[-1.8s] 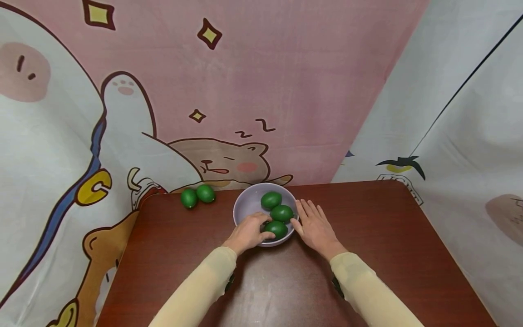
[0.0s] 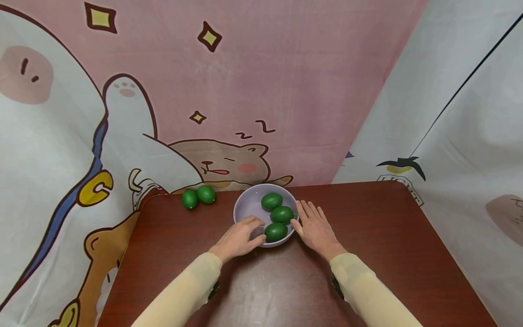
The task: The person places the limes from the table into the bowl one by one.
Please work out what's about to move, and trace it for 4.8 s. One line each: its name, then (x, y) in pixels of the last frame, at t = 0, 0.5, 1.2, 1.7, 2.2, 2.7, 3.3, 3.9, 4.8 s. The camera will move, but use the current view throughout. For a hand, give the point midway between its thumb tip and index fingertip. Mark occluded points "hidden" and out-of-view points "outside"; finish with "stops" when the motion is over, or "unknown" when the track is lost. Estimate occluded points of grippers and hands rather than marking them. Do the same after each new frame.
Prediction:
left hand: (271, 232) (265, 233) (250, 228) (244, 225) (238, 219) (229, 212) (218, 205) (212, 203) (201, 202)

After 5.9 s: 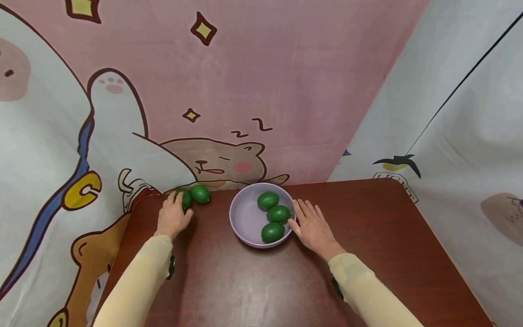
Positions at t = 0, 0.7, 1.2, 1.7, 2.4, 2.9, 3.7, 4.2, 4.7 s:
green lime: (184, 199) (184, 200) (186, 200) (186, 204) (188, 208) (189, 212) (194, 218) (200, 223) (205, 227)
left hand: (190, 200) (193, 201) (193, 202) (192, 203) (196, 208) (196, 211) (202, 218) (208, 222) (214, 226)

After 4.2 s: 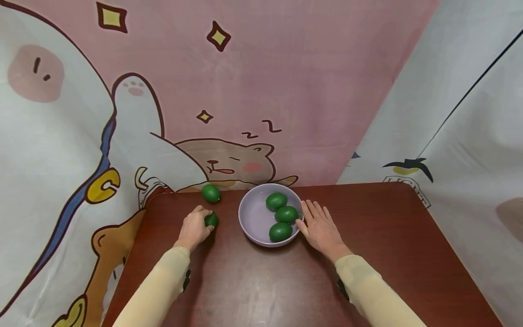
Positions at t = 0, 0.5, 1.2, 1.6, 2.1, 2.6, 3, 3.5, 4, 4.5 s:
green lime: (210, 220) (215, 224) (220, 224) (221, 221) (223, 215) (225, 211) (232, 207) (237, 206) (242, 208) (245, 210)
left hand: (218, 220) (224, 224) (228, 224) (228, 219) (230, 214) (234, 209) (241, 206) (246, 206) (251, 208) (254, 209)

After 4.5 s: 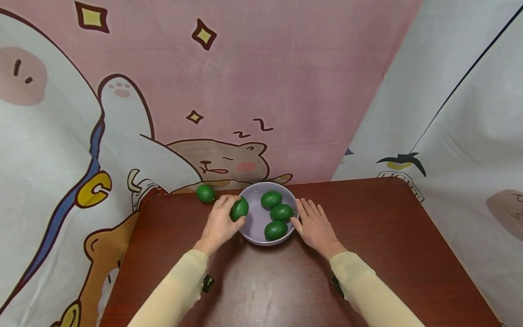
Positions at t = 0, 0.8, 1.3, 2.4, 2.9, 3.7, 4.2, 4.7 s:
green lime: (239, 210) (244, 213) (247, 215) (254, 220) (256, 223) stops
left hand: (248, 208) (254, 212) (256, 215) (263, 220) (265, 223) stops

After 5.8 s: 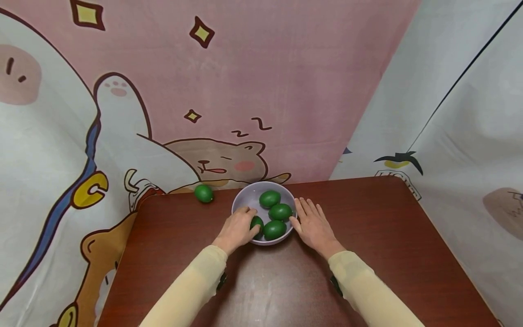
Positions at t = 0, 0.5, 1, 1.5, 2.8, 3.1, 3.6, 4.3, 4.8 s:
left hand: (263, 220) (258, 215) (250, 213) (244, 209) (224, 199) (222, 200) (219, 196) (216, 195) unknown

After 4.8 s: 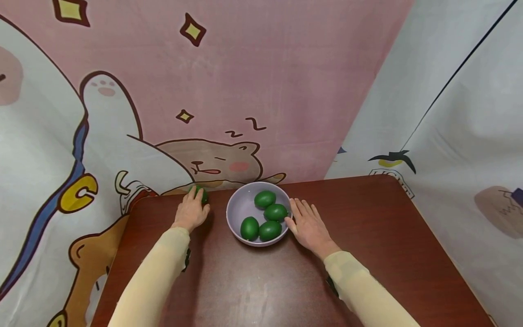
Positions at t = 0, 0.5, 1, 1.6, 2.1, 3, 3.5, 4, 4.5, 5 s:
green lime: (199, 195) (199, 195) (199, 195) (199, 196) (200, 198) (200, 202) (200, 205) (202, 207) (203, 210) (204, 212)

